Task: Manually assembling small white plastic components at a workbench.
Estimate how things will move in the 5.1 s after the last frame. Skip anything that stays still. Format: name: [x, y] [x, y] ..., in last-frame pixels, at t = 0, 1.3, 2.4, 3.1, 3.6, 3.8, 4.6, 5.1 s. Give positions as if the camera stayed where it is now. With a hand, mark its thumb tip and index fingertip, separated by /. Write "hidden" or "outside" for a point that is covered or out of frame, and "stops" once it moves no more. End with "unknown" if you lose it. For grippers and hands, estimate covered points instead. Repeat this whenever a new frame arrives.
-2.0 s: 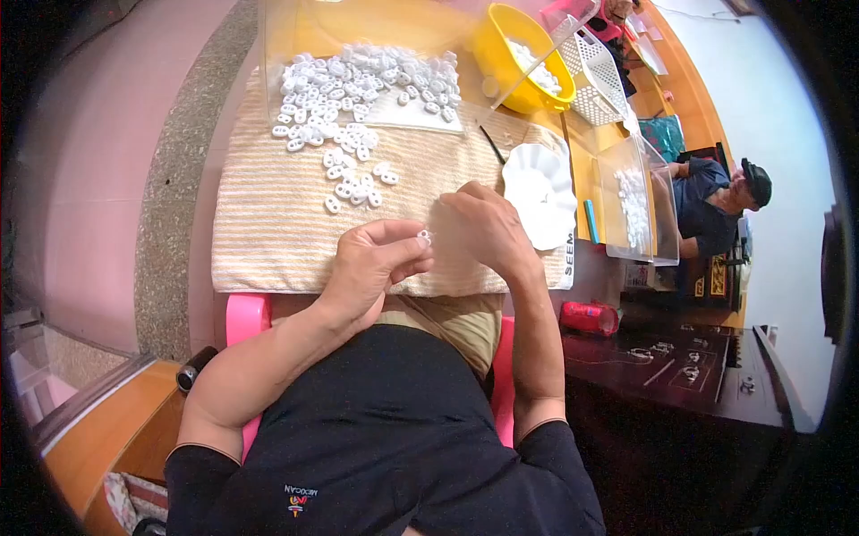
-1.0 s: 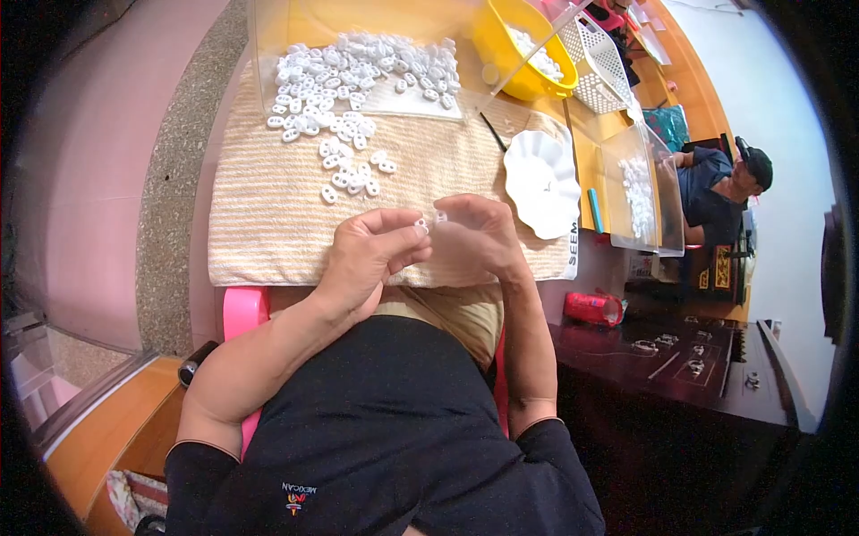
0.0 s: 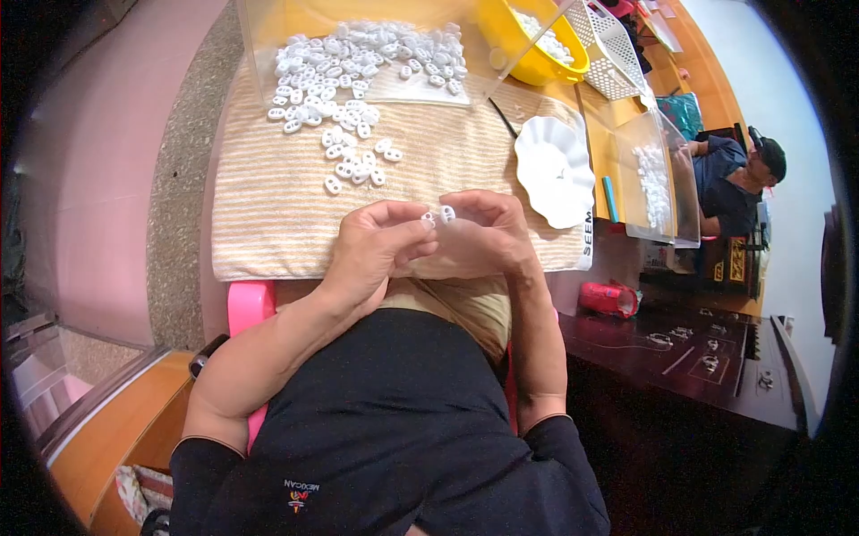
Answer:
small white plastic insert: [428, 220] [431, 221] [439, 222] [443, 234] [447, 239] [455, 231] [490, 223] [555, 148]
white oval two-hole plastic shell: [447, 213] [442, 219] [447, 222] [447, 234] [448, 239] [455, 231] [490, 223] [555, 148]
left hand: [426, 222]/[425, 214] [429, 227]/[429, 219] [432, 226]/[433, 216] [440, 235]/[439, 227] [444, 243]/[437, 243] [443, 232]/[441, 235] outside outside
right hand: [450, 224]/[441, 200] [446, 230]/[436, 207] [450, 229]/[437, 209] [448, 243]/[437, 223] [449, 255]/[439, 235] [448, 242]/[444, 230] [483, 233]/[483, 223] [550, 151]/[552, 141]

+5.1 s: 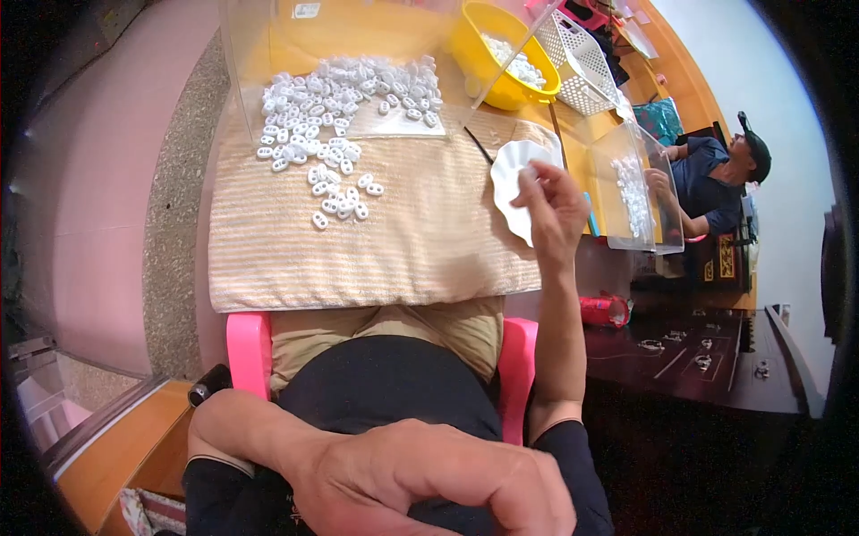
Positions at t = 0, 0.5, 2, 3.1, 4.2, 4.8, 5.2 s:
small white plastic insert: hidden hidden hidden hidden [385, 201] [408, 234] [420, 246]
left hand: outside [499, 341]/[489, 330] [442, 271]/[437, 269] [434, 265]/[430, 262] [386, 213]/[381, 202] [401, 232]/[406, 228] [410, 242]/[414, 234]
right hand: [524, 175]/[526, 166] [556, 84]/[560, 80] [381, 162]/[369, 156] [371, 154]/[360, 149] [398, 202]/[393, 195] [416, 235]/[414, 227] [461, 231]/[459, 223]

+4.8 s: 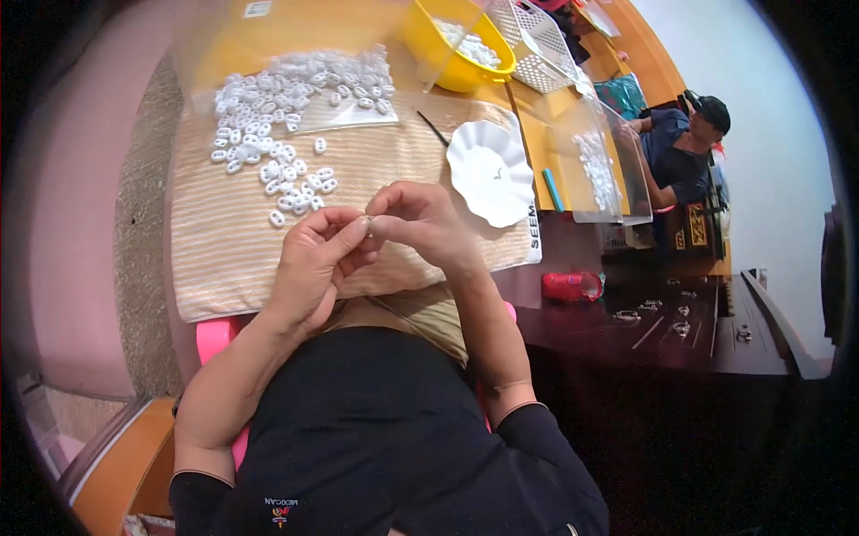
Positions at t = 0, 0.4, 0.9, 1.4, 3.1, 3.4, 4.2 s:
small white plastic insert: [366, 224] [380, 234] [382, 240] stops
left hand: [358, 222]/[364, 218] [369, 231]/[372, 223] [377, 242]/[380, 232] [379, 244]/[378, 237] [383, 250]/[382, 243] [382, 251]/[381, 244] [379, 245]/[382, 237]
right hand: [375, 224]/[372, 216] [421, 216]/[418, 208] [517, 179]/[518, 175] [507, 170]/[505, 161] [496, 155]/[492, 154] [493, 155]/[492, 153] [446, 204]/[441, 201]

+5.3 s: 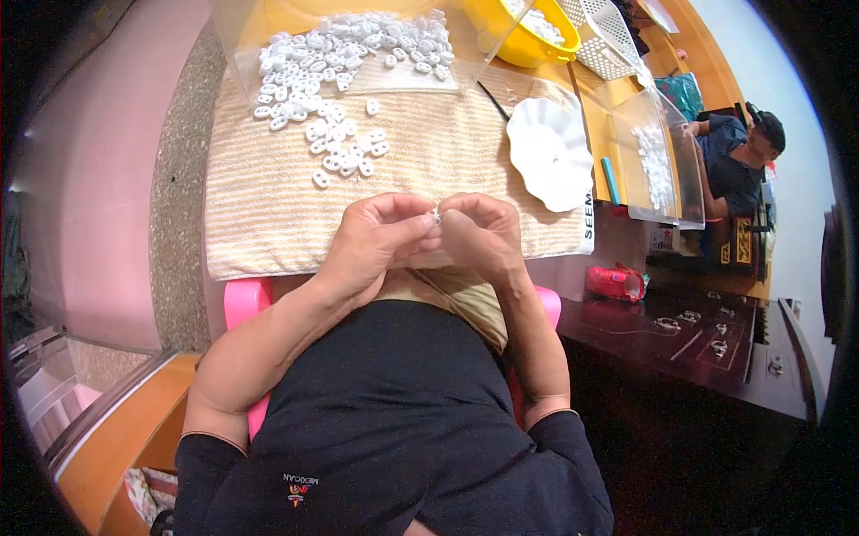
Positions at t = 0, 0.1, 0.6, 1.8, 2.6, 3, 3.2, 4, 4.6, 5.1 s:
small white plastic insert: [435, 214] [434, 215] [433, 216] hidden [437, 218] [422, 195] stops
white oval two-hole plastic shell: [372, 107] [372, 107] [372, 107] [372, 107] [372, 107] [372, 107] [366, 106] hidden hidden [435, 184]
left hand: [426, 218]/[430, 210] [427, 218]/[431, 210] [427, 221]/[430, 212] [435, 228]/[439, 219] [433, 222]/[437, 211] [415, 198]/[418, 190] stops
right hand: [447, 216]/[440, 211] [446, 216]/[440, 211] [443, 218]/[437, 216] [448, 221]/[442, 229] [453, 208]/[443, 214] [393, 113]/[398, 110] [375, 109]/[384, 103] [442, 155]/[436, 148] [443, 168]/[432, 148] [440, 196]/[432, 171]

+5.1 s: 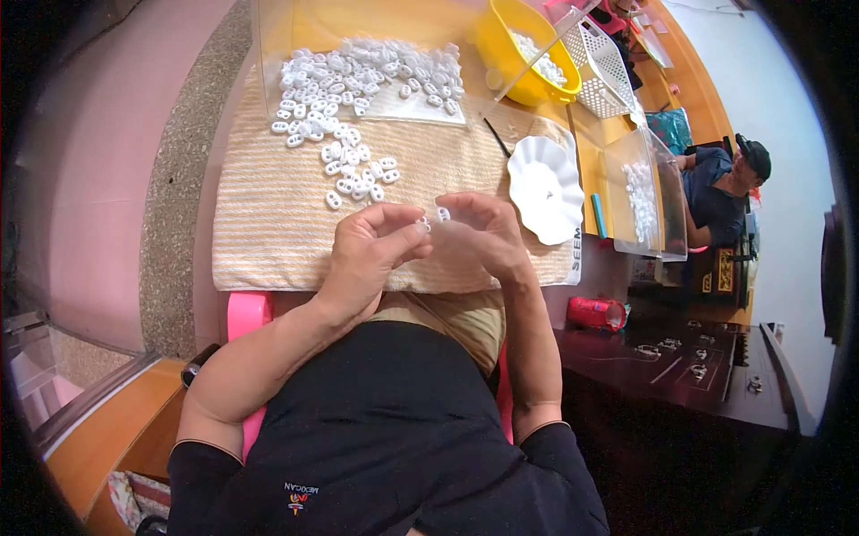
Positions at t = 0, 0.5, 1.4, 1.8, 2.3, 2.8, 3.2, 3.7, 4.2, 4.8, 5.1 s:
small white plastic insert: [424, 222] [426, 228] hidden hidden [431, 235] [434, 239] [435, 242] [439, 238] [444, 241] stops
white oval two-hole plastic shell: [443, 214] [444, 222] [443, 228] [441, 231] [441, 236] [443, 238] [443, 241] [447, 237] [452, 241] [453, 252] [455, 248]
right hand: [444, 225]/[438, 201] [444, 234]/[437, 208] [446, 238]/[438, 212] [442, 240]/[435, 217] [442, 245]/[434, 222] [443, 248]/[435, 226] [443, 250]/[435, 229] [446, 246]/[438, 225] [446, 253]/[440, 228] [440, 262]/[436, 238] [445, 260]/[442, 240]

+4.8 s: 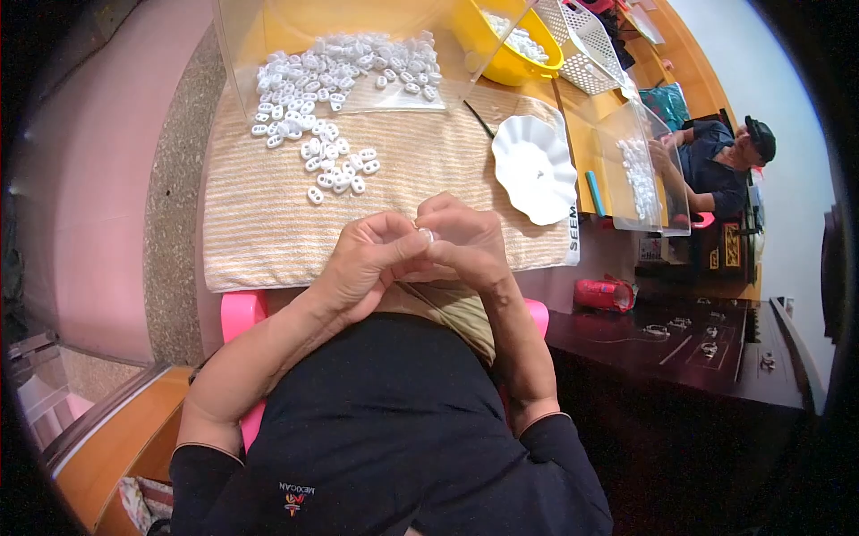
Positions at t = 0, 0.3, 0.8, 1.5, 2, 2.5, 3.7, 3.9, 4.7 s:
small white plastic insert: hidden hidden hidden hidden hidden hidden [402, 207] [408, 216] [420, 232]
left hand: [418, 235]/[417, 237] [420, 231]/[418, 234] [422, 233]/[420, 233] [421, 233]/[422, 232] [423, 235]/[424, 236] [427, 235]/[427, 236] [400, 211]/[401, 211] [403, 216]/[403, 217] [416, 232]/[416, 223]
right hand: [425, 250]/[418, 225] [430, 247]/[425, 227] [552, 122]/[553, 112] [431, 120]/[432, 108] [396, 93]/[394, 82] [371, 79]/[372, 78] [413, 207]/[405, 211] [438, 213]/[437, 209] [544, 177]/[541, 173]

